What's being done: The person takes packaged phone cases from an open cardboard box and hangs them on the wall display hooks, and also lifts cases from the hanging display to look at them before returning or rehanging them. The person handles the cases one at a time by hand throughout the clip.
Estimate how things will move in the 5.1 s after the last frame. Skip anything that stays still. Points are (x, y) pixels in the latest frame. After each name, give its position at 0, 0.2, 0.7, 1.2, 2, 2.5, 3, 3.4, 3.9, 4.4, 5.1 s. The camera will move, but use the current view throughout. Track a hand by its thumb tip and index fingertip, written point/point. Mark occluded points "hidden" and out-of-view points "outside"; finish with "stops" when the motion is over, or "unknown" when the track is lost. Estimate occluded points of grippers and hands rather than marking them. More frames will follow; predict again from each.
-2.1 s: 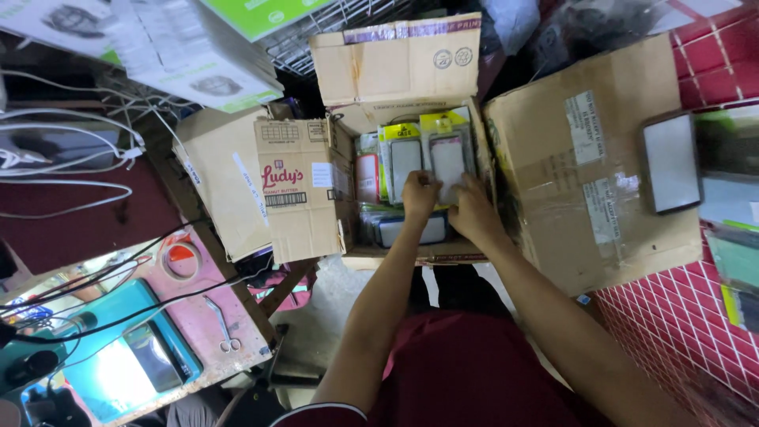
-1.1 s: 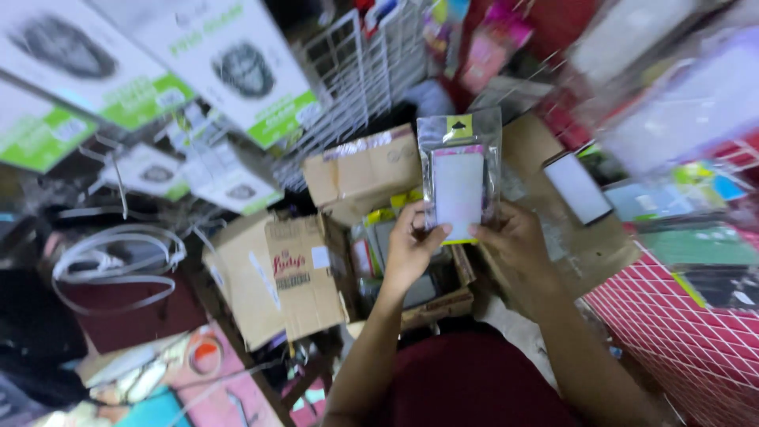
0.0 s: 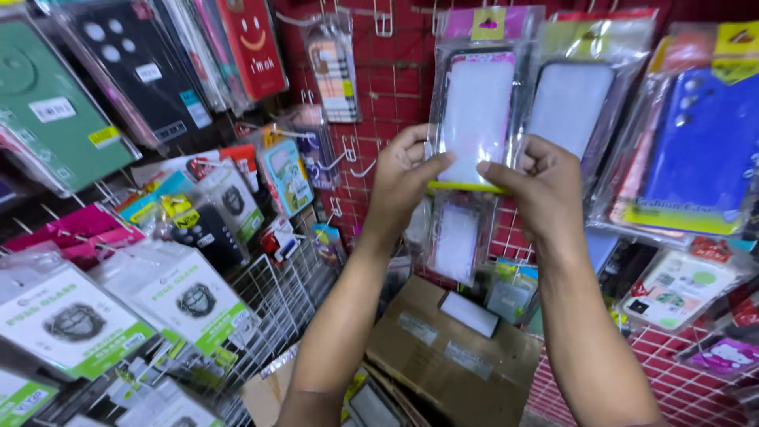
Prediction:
pink-trimmed phone case in bag with yellow strip: (477, 110) (476, 83) (470, 75) (466, 71) (448, 159) stops
black-edged phone case with yellow CASE header: hidden hidden hidden hidden (370, 423) (370, 423) (360, 420) (356, 422) (346, 403) (368, 379) (408, 264)
left hand: (450, 154)/(448, 129) (449, 121)/(446, 101) (446, 109)/(445, 95) (442, 102)/(439, 86) (376, 239)/(369, 225) outside outside outside outside (366, 416)/(364, 407) (395, 312)/(392, 295)
right hand: (486, 166)/(490, 146) (484, 130)/(489, 119) (476, 114)/(483, 108) (472, 108)/(480, 101) (416, 276)/(423, 247) (367, 421)/(365, 401) outside outside outside/(364, 423) (387, 411)/(385, 398) (424, 314)/(423, 301)

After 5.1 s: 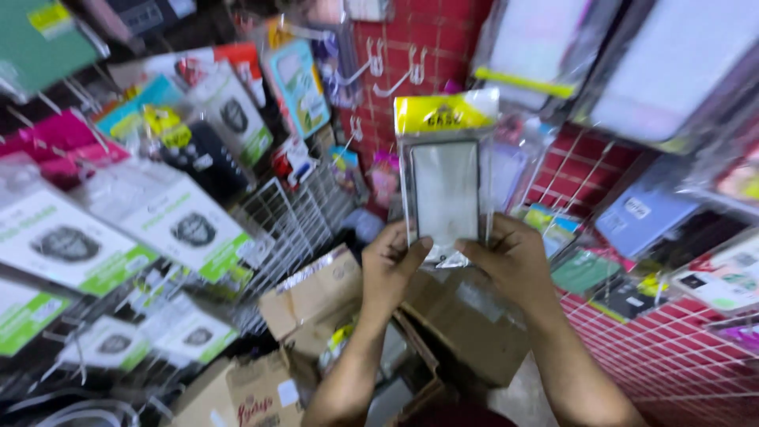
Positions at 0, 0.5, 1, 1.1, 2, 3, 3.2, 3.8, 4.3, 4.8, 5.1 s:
black-edged phone case with yellow CASE header: (446, 187) outside outside outside (525, 64) stops
dark-edged phone case with yellow CASE header: (352, 356) (352, 356) (352, 356) (352, 356) (352, 356) (352, 356) (352, 356) (352, 350) (335, 326) (364, 308) (389, 278)
left hand: (427, 243)/(424, 223) (507, 26)/(514, 4) outside outside (412, 155)/(403, 139) (381, 357)/(370, 358) (370, 378)/(360, 370) (361, 365)/(351, 364) (338, 348)/(331, 343) (365, 349)/(358, 329) (378, 317)/(370, 300)
right hand: (460, 247)/(461, 233) (564, 39)/(569, 21) (572, 7)/outside (572, 3)/outside (466, 202)/(484, 188) (401, 368)/(393, 356) (404, 371)/(394, 354) (392, 371)/(384, 356) (358, 352)/(360, 341) (383, 339)/(383, 328) (398, 318)/(400, 310)

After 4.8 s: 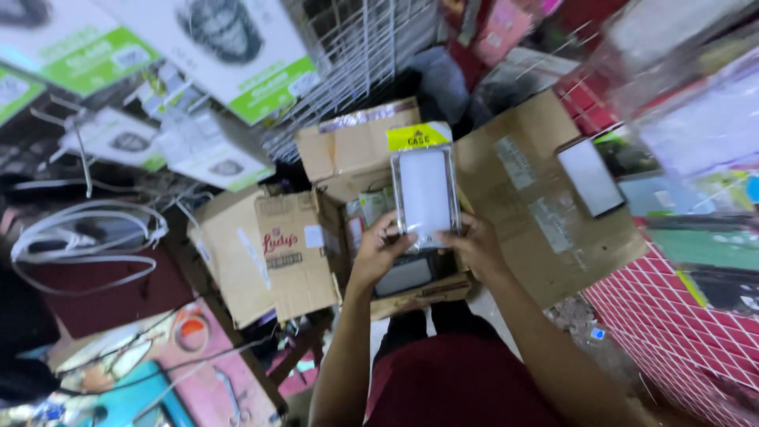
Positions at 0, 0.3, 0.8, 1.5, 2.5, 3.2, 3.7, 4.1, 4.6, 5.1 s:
dark-edged phone case with yellow CASE header: (425, 190) (474, 167) (574, 100) (591, 60) (621, 50) stops
left hand: (414, 239)/(411, 213) (447, 213)/(443, 189) (528, 162)/(532, 136) (534, 105)/(540, 85) (527, 77)/(536, 52) (375, 250)/(371, 240) (384, 246)/(382, 238) (396, 276)/(397, 261) (394, 276)/(396, 262) (380, 263)/(386, 253)
right hand: (437, 235)/(439, 220) (470, 223)/(473, 212) (562, 181)/(570, 172) (555, 170)/(568, 145) (517, 209)/(527, 187) (417, 245)/(416, 235) (416, 245)/(411, 237) (420, 249)/(416, 241) stops

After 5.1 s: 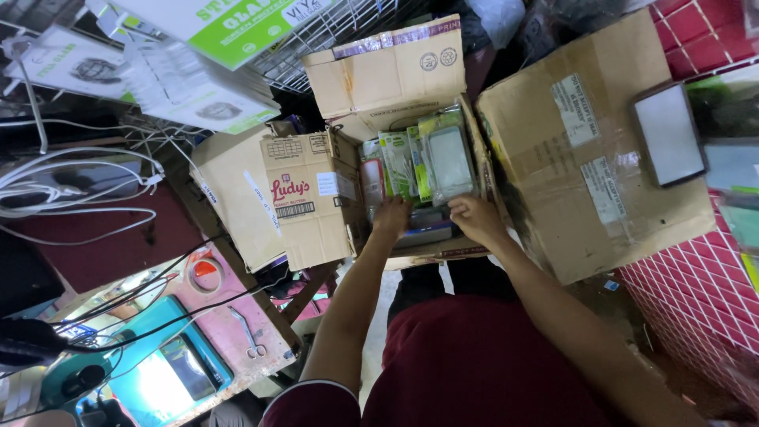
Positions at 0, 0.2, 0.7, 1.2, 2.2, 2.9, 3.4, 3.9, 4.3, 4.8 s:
green-edged phone case with barcode sticker: (425, 221) (425, 221) (412, 185) (419, 170) (444, 198) (434, 179) (445, 179) (459, 173) (467, 179) (509, 180)
purple-edged phone case in clear bag: hidden hidden hidden (457, 167) (483, 163) hidden hidden hidden hidden hidden
left hand: (402, 219)/(409, 207) (403, 227)/(410, 208) (402, 196)/(399, 184) (415, 183)/(415, 177) (427, 203)/(434, 191) (422, 185)/(426, 178) (437, 189)/(437, 179) (468, 219)/(453, 183) (469, 203)/(463, 189) (490, 199)/(485, 175)
right hand: (452, 216)/(450, 205) (452, 217)/(450, 207) (446, 210)/(451, 200) (459, 191)/(460, 177) (467, 211)/(488, 164) (465, 230)/(476, 181) (456, 221)/(462, 221) (466, 219)/(470, 195) (477, 227)/(478, 203) (500, 234)/(507, 200)

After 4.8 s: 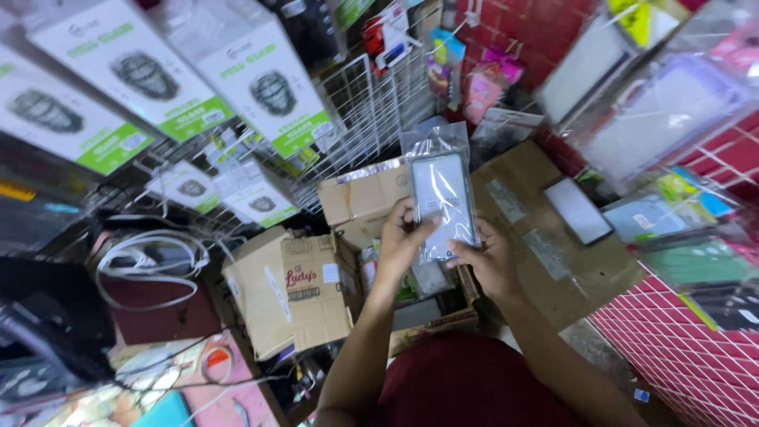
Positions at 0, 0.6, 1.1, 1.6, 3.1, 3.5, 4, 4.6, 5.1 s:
green-edged phone case with barcode sticker: (442, 202) (542, 139) (574, 86) (580, 59) hidden hidden hidden hidden hidden
pale pink phone case in clear bag: (416, 314) (416, 314) (416, 314) (416, 314) (416, 314) (416, 314) (416, 314) (416, 303) (393, 280)
left hand: (435, 217)/(430, 204) (517, 162)/(517, 143) (547, 110)/(554, 94) (553, 73)/(562, 55) (404, 277)/(404, 272) (407, 301)/(413, 282) (407, 300)/(405, 288) (395, 304)/(397, 295) (386, 278)/(384, 278)
right hand: (450, 245)/(451, 223) (534, 193)/(537, 185) (559, 137)/(567, 124) (530, 208)/(545, 189) (435, 258)/(430, 247) (435, 257)/(431, 246) (434, 260)/(430, 250) (440, 266)/(436, 256) (439, 274)/(436, 261)

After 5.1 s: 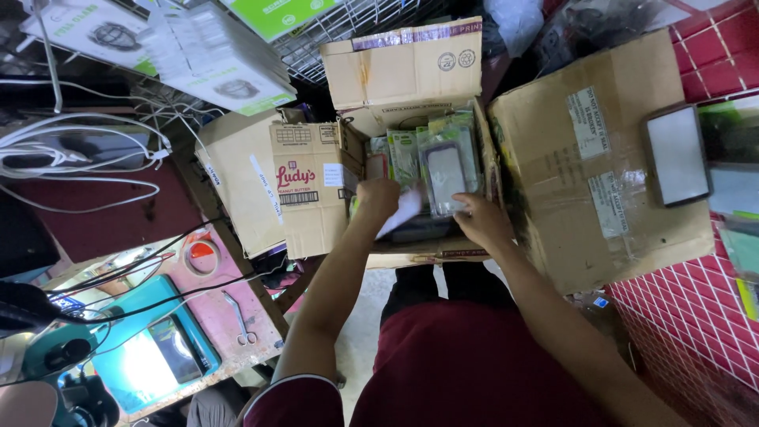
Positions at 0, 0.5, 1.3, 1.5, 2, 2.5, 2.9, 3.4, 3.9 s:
pale pink phone case in clear bag: (400, 211) (419, 172) (458, 164) (461, 162) (477, 153) (563, 141) (746, 155) outside outside
left hand: (390, 202)/(387, 200) (398, 174)/(396, 171) (446, 172)/(433, 161) (448, 165)/(438, 158) (453, 176)/(448, 150) (520, 153)/(523, 135) (689, 167)/(713, 142) outside outside
right hand: (455, 215)/(455, 197) (459, 214)/(461, 195) (480, 196)/(484, 172) (478, 195)/(484, 169) (486, 189)/(484, 177) (559, 191)/(558, 177) (709, 226)/(721, 210) outside outside

